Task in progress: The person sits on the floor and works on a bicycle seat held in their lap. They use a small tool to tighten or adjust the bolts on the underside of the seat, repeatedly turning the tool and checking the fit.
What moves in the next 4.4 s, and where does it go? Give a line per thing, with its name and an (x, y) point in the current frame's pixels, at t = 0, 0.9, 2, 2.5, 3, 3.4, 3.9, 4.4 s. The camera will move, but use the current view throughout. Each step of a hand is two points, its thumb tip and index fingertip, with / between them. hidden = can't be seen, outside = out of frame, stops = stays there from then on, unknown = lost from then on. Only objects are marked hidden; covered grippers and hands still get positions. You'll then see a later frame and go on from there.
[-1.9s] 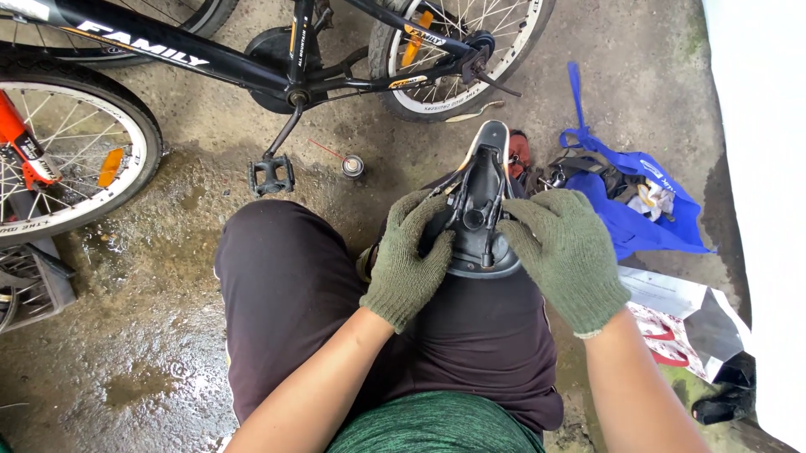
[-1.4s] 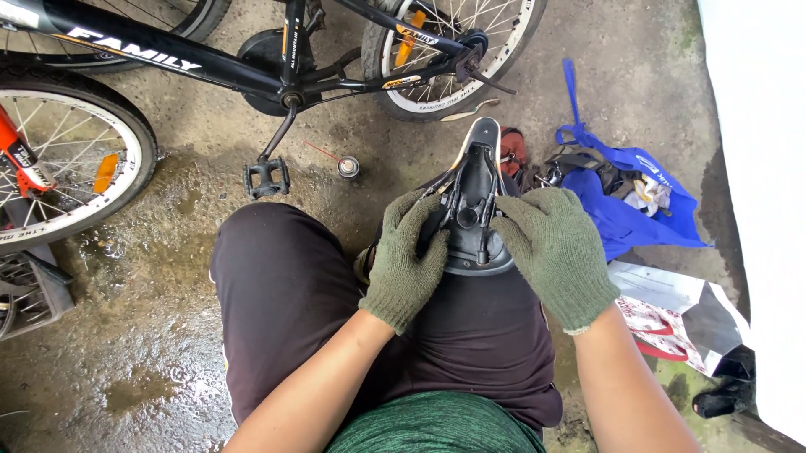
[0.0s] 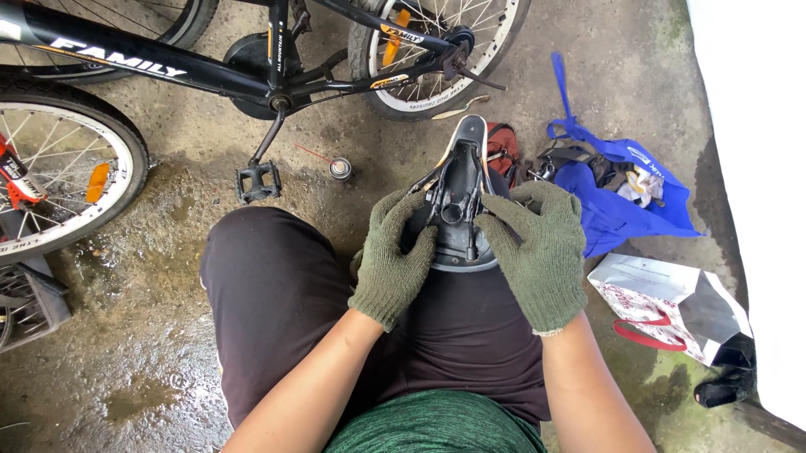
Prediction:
black bicycle seat: (458, 204) (440, 204) (456, 203) stops
right hand: (483, 212)/(490, 185) (521, 223)/(523, 200) (483, 229)/(493, 195) (482, 219)/(505, 208) (489, 208)/(501, 208) (492, 212)/(493, 197) (492, 218)/(511, 186) (482, 231)/(486, 197)

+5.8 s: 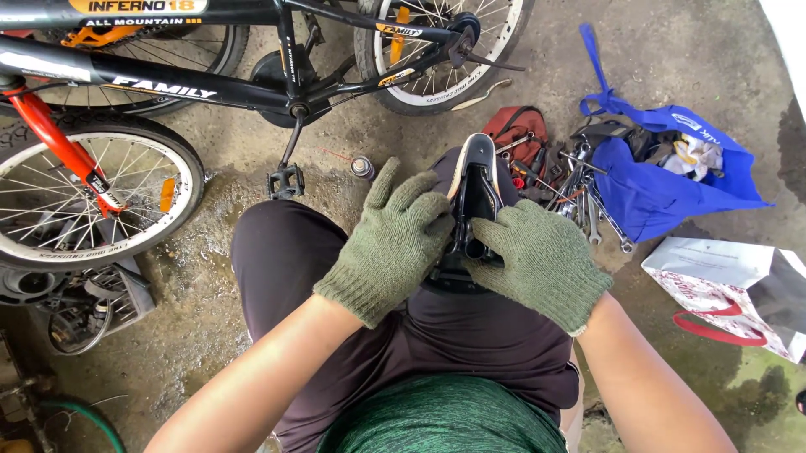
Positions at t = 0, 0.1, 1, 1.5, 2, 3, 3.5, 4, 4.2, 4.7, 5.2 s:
left hand: (442, 228)/(441, 222) (443, 230)/(440, 223) (444, 236)/(445, 221) (446, 223)/(444, 215) (444, 223)/(440, 216) (464, 213)/(462, 208) (459, 212)/(456, 204) (457, 214)/(455, 209) (459, 221)/(457, 211) (452, 223)/(456, 216) (452, 223)/(458, 214)

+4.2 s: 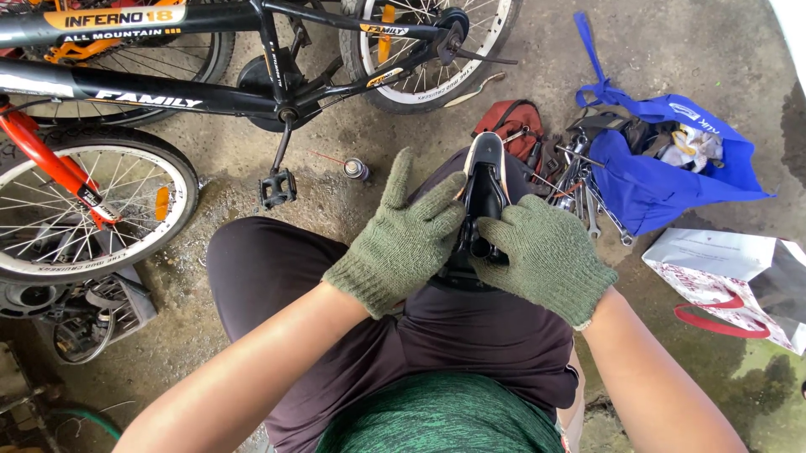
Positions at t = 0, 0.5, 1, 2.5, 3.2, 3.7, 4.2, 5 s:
left hand: (455, 225)/(453, 215) (448, 228)/(451, 221) (448, 228)/(453, 219) (450, 228)/(451, 215) (450, 228)/(446, 218) (451, 233)/(448, 218) (450, 229)/(450, 220) (454, 254)/(449, 228)

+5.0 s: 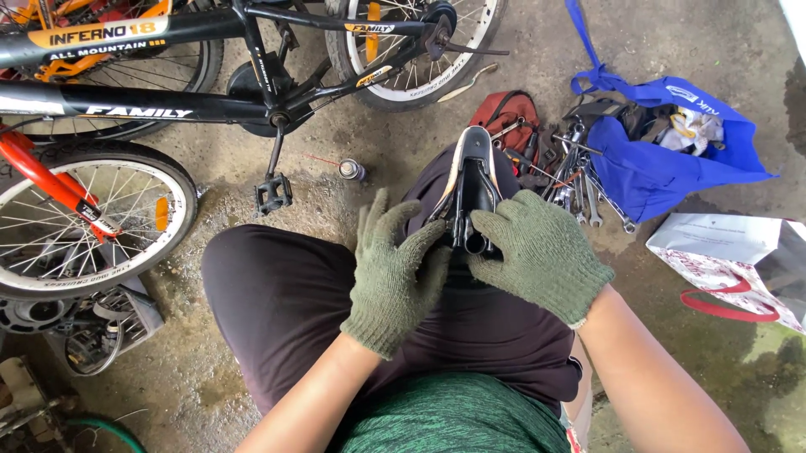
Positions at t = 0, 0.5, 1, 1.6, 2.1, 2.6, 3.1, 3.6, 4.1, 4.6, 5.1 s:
black bicycle seat: (470, 211) (466, 214) (455, 201) (409, 195) (412, 199) (426, 200) (423, 203) (382, 207) (362, 212) (276, 176) (283, 193)
left hand: (448, 252)/(441, 227) (440, 263)/(432, 213) (421, 250)/(435, 207) (372, 234)/(381, 176) (385, 237)/(386, 178) (397, 235)/(393, 182) (393, 246)/(392, 186) (361, 243)/(376, 207) (335, 241)/(341, 214) (265, 231)/(229, 191) (281, 234)/(252, 204)
right hand: (472, 255)/(470, 216) (483, 250)/(484, 209) (469, 251)/(492, 210) (439, 226)/(444, 197) (433, 233)/(441, 221) (456, 233)/(453, 225) (452, 245)/(453, 229) (415, 253)/(417, 226) (389, 251)/(392, 231) (357, 241)/(351, 225) (337, 242)/(331, 220)

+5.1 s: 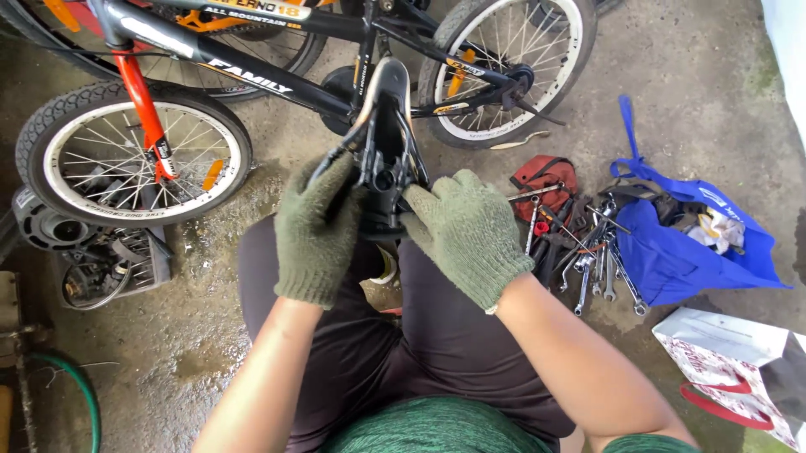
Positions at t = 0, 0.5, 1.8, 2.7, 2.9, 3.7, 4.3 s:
black bicycle seat: (379, 157) (392, 195) (443, 265) (463, 255) (462, 249) (420, 155) (428, 196)
left hand: (361, 193)/(354, 157) (373, 216)/(368, 181) (426, 261)/(431, 236) (432, 266)/(440, 242) (433, 261)/(434, 230) (389, 189)/(394, 149) (403, 209)/(403, 180)
right hand: (405, 215)/(410, 193) (434, 216)/(427, 209) (474, 249)/(462, 235) (478, 277)/(485, 237) (471, 270)/(485, 235) (429, 216)/(437, 194) (452, 231)/(460, 214)

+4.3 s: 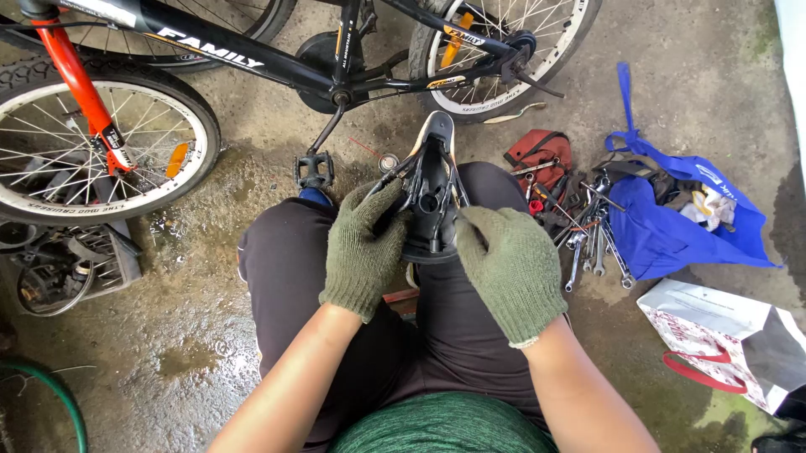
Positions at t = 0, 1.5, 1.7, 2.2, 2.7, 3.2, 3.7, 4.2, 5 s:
black bicycle seat: (429, 196) (465, 213) (466, 213) (468, 214) stops
left hand: (403, 213)/(401, 180) (456, 245)/(440, 212) (454, 248)/(438, 214) (454, 243)/(438, 217) (453, 241)/(438, 215) (451, 241)/(439, 214) (452, 242)/(440, 212) (453, 240)/(439, 213) (461, 230)/(439, 210)
right hand: (457, 234)/(464, 214) (487, 219)/(509, 213) (492, 228)/(497, 216) (497, 224)/(493, 213) (499, 221)/(493, 200) stops

